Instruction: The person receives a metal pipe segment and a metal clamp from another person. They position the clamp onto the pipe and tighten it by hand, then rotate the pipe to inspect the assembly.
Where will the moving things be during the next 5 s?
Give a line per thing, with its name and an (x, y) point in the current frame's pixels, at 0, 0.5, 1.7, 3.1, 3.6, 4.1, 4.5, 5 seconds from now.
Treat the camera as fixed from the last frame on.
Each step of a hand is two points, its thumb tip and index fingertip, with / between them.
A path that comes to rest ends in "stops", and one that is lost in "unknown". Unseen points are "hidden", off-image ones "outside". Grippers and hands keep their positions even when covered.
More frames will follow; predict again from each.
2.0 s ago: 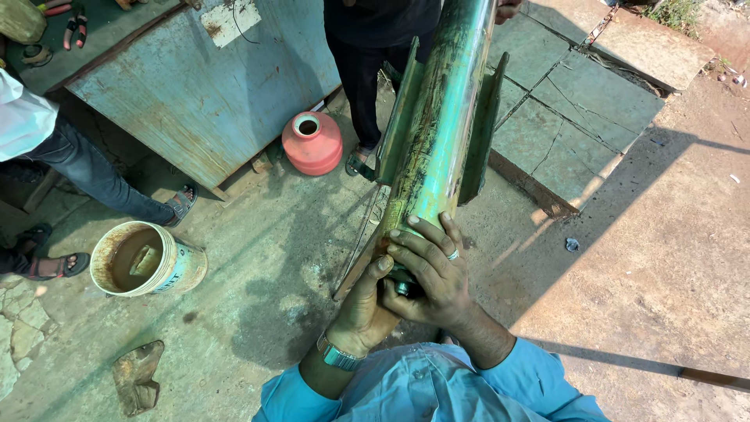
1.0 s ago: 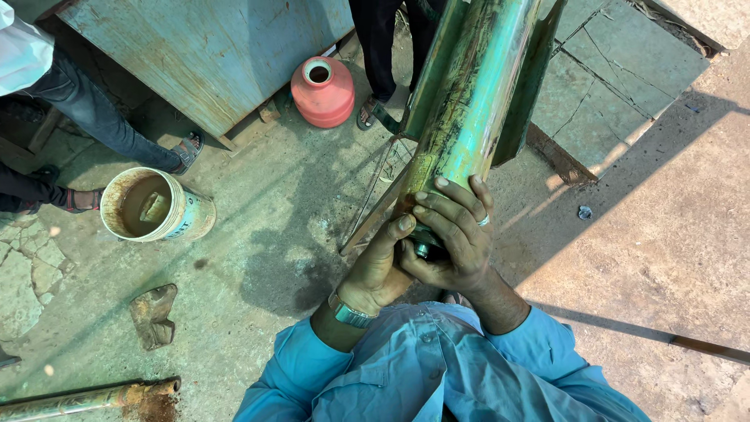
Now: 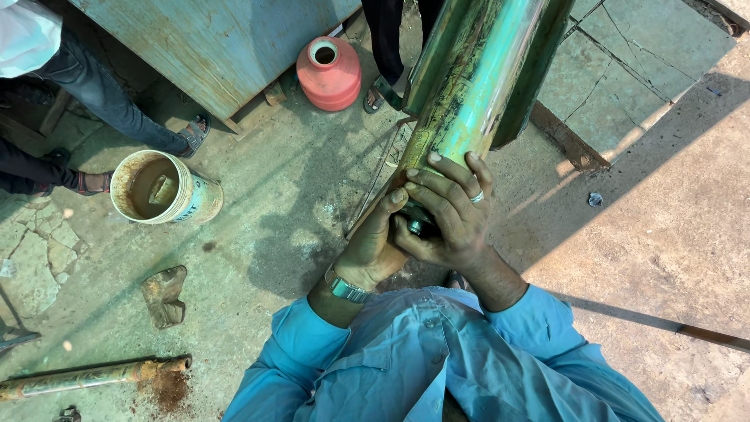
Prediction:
left hand: (399, 198)/(424, 173) (397, 196)/(424, 169) (397, 192)/(427, 167) (394, 204)/(447, 194) (397, 203)/(450, 190) (425, 212)/(441, 190) stops
right hand: (400, 219)/(413, 190) (399, 217)/(412, 191) (402, 213)/(412, 188) (424, 232)/(395, 191) (432, 243)/(400, 195) (411, 236)/(435, 198) (413, 228)/(433, 197) (415, 227)/(436, 199)

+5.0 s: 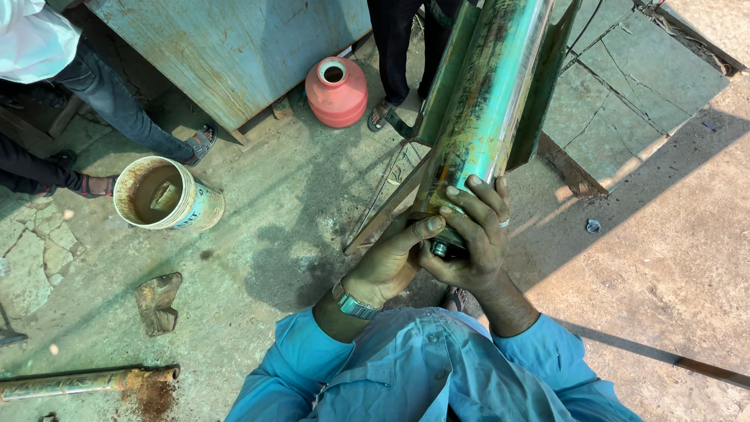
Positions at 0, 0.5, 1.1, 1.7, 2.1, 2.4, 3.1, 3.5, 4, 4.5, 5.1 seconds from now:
rusty shiny metal pipe: (483, 103) (489, 101) (489, 100) (487, 100) (486, 95) (483, 103) (484, 101) (477, 101) (460, 102) (491, 108) (508, 110)
left hand: (429, 216)/(450, 203) (426, 218)/(445, 206) (422, 218)/(443, 202) (425, 219)/(442, 201) (426, 216)/(445, 201) (422, 215)/(442, 198) (423, 219)/(439, 193) (431, 224)/(446, 193) (456, 252)/(450, 221) (446, 241)/(448, 207) (468, 218)/(488, 200)
right hand: (421, 235)/(443, 207) (420, 235)/(441, 208) (416, 237)/(438, 210) (418, 237)/(440, 213) (417, 235)/(439, 211) (415, 235)/(437, 210) (412, 237)/(435, 210) (418, 237)/(438, 200) (409, 254)/(392, 227) (398, 259)/(377, 219) (448, 236)/(495, 191)

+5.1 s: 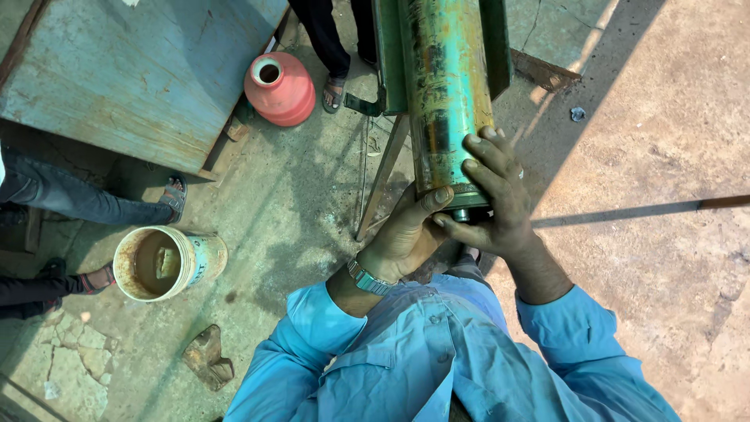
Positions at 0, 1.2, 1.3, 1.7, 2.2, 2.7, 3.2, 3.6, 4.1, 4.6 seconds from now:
rusty shiny metal pipe: (445, 68) (436, 67) (436, 67) (459, 23) (425, 7) (421, 6) (429, 20) (423, 14) outside outside
left hand: (440, 193)/(458, 166) (476, 204)/(471, 163) (467, 205)/(469, 163) (420, 161)/(441, 136) (391, 156)/(420, 135) (391, 158)/(424, 135) (423, 158)/(451, 145) (422, 156)/(450, 135) (407, 145)/(454, 139) (405, 146)/(443, 125)

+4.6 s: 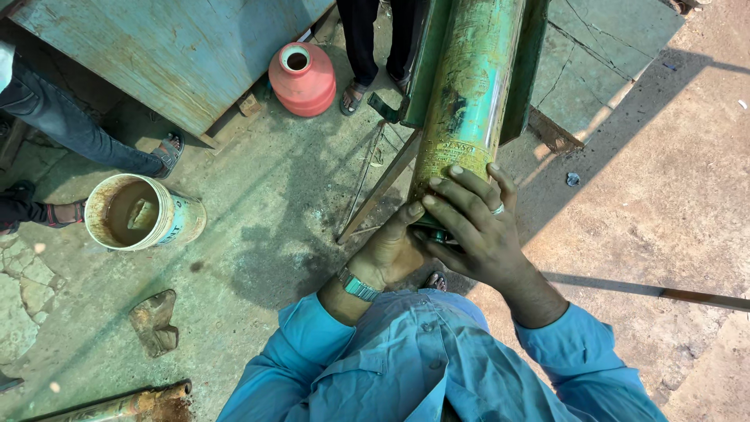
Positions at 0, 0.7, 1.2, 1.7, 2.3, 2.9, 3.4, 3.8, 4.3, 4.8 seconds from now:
rusty shiny metal pipe: (469, 84) (466, 96) (465, 99) (466, 107) (464, 107) (461, 116) (461, 118) (450, 114) (449, 108) (453, 114)
left hand: (411, 208)/(449, 190) (432, 209)/(450, 196) (427, 209)/(445, 193) (424, 209)/(443, 192) (423, 207)/(444, 191) (425, 201)/(448, 194) (420, 200)/(445, 190) (430, 210)/(438, 184) (397, 213)/(442, 191) (404, 205)/(449, 191)
right hand: (411, 238)/(423, 192) (421, 226)/(437, 192) (422, 225)/(431, 195) (416, 226)/(429, 197) (416, 225)/(431, 195) (416, 227)/(511, 176) (413, 228)/(517, 177) (409, 228)/(457, 183) (423, 241)/(387, 184) (422, 262)/(387, 207)

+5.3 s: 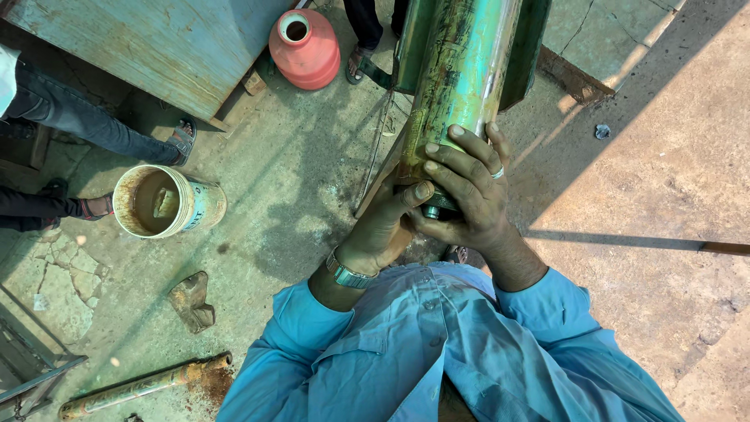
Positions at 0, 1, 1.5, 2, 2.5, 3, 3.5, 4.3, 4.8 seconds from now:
rusty shiny metal pipe: (462, 68) (459, 73) (461, 75) (457, 74) (457, 77) (453, 82) (452, 78) (464, 72) (455, 69)
left hand: (424, 184)/(435, 150) (416, 172)/(432, 143) (415, 171)/(432, 145) (416, 168)/(435, 138) (417, 171)/(432, 141) (423, 173)/(434, 141) (444, 190)/(445, 136) (447, 184)/(474, 176) (391, 175)/(431, 158)
right hand: (405, 206)/(430, 163) (404, 190)/(421, 157) (406, 187)/(419, 154) (406, 188)/(420, 156) (409, 186)/(421, 154) (413, 192)/(428, 156) (413, 209)/(437, 162) (416, 204)/(410, 189) (397, 202)/(404, 162)

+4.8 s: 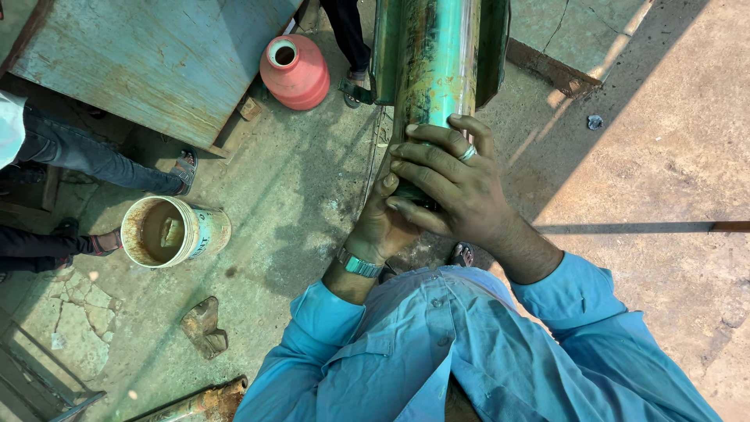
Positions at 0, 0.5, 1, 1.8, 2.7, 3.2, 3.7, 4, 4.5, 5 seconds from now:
rusty shiny metal pipe: (437, 66) (434, 71) (434, 75) (448, 68) (440, 56) (446, 56) (439, 59) (443, 79) (453, 108) (463, 94)
left hand: (386, 177)/(426, 157) (402, 171)/(423, 148) (404, 172)/(427, 151) (412, 168)/(436, 149) (422, 171)/(446, 153) (415, 170)/(434, 142) (409, 173)/(427, 149) (411, 174)/(431, 153) (424, 167)/(450, 147) (432, 166)/(456, 144)
right hand: (393, 202)/(395, 162) (393, 201)/(406, 159) (395, 199)/(408, 160) (406, 192)/(422, 157) (409, 195)/(427, 161) (409, 198)/(424, 151) (408, 200)/(417, 155) (408, 209)/(425, 159) (517, 208)/(580, 111) (499, 205)/(538, 116)

